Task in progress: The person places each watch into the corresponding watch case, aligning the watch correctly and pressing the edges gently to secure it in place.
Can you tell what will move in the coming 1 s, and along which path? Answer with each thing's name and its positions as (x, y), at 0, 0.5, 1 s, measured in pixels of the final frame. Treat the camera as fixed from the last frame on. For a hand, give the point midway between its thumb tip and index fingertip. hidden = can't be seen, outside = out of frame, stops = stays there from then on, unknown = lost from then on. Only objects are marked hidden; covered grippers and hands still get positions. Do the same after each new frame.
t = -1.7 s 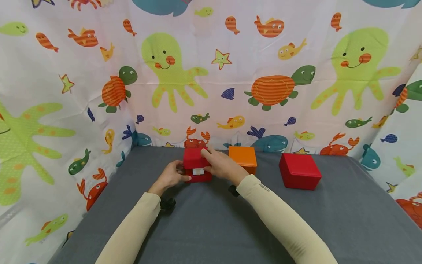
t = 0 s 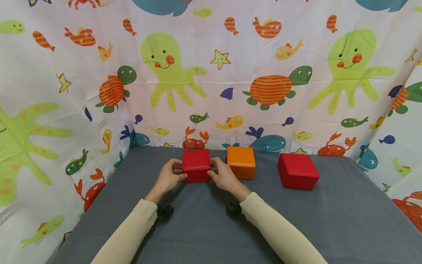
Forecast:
red square watch case: (196, 166) (191, 163) (189, 161)
left hand: (187, 168) (182, 164) (179, 162)
right hand: (210, 165) (204, 163) (202, 162)

